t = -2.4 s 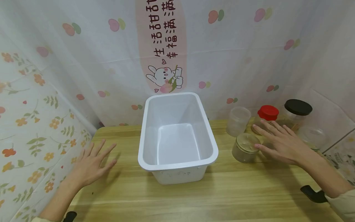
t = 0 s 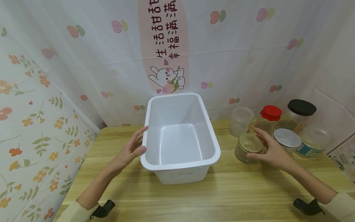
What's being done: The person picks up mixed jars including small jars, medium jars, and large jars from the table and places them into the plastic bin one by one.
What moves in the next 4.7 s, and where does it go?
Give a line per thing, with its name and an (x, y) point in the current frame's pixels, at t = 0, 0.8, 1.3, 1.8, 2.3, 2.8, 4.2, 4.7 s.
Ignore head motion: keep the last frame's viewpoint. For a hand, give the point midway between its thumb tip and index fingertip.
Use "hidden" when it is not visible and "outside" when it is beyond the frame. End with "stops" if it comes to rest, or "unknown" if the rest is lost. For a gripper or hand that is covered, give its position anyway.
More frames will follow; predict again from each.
small clear jar with gold lid: (248, 148) (248, 148) (248, 148) (247, 148) (247, 143) (246, 142) (239, 126) (235, 120)
right hand: (253, 142) (253, 143) (253, 144) (252, 143) (253, 138) (251, 135) (242, 119) (238, 115)

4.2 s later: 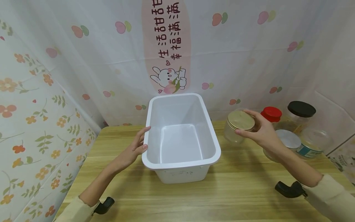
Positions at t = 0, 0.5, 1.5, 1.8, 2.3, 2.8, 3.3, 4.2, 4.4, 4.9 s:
small clear jar with gold lid: (239, 126) (236, 121) (223, 109) (218, 107) (210, 103) (202, 104) (195, 109) (174, 149) stops
right hand: (243, 120) (239, 116) (223, 107) (218, 105) (208, 102) (200, 104) (193, 111) (186, 123) (193, 121) (208, 117)

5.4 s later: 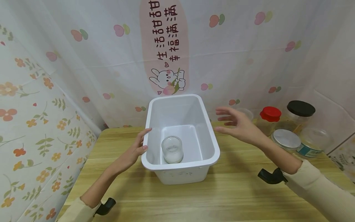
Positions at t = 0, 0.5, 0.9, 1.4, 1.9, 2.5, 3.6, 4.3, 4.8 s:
right hand: (218, 120) (228, 127) (232, 131) (234, 133) (236, 133) (242, 134) (261, 131) (275, 129) (282, 128)

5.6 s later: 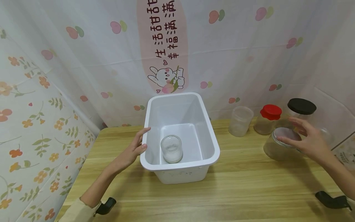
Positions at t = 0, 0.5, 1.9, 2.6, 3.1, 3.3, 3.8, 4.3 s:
clear jar with silver lid: (282, 144) (282, 144) (282, 144) (282, 144) (281, 144) (281, 143) (278, 142) (270, 140)
right hand: (287, 128) (287, 131) (288, 136) (288, 137) (288, 136) (287, 136) (284, 134) (275, 132)

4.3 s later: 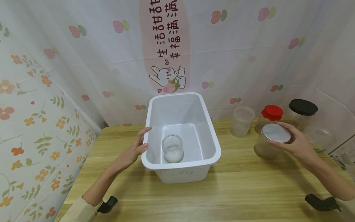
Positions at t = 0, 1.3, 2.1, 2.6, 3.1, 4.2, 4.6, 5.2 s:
clear jar with silver lid: (272, 141) (255, 138) (246, 134) (244, 132) (241, 127) (236, 116) (233, 112) (226, 105)
right hand: (277, 133) (259, 130) (250, 126) (247, 124) (244, 120) (237, 110) (233, 106) (224, 102)

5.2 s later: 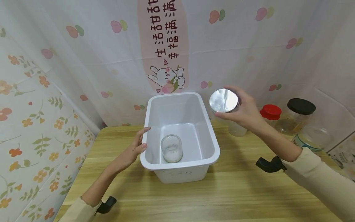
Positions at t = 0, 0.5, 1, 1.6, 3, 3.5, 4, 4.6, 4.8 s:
clear jar with silver lid: (225, 104) (218, 102) (212, 100) (202, 101) (180, 128) stops
right hand: (223, 102) (215, 100) (208, 99) (198, 102) (180, 111) (193, 110) (205, 116) (220, 117) (224, 119)

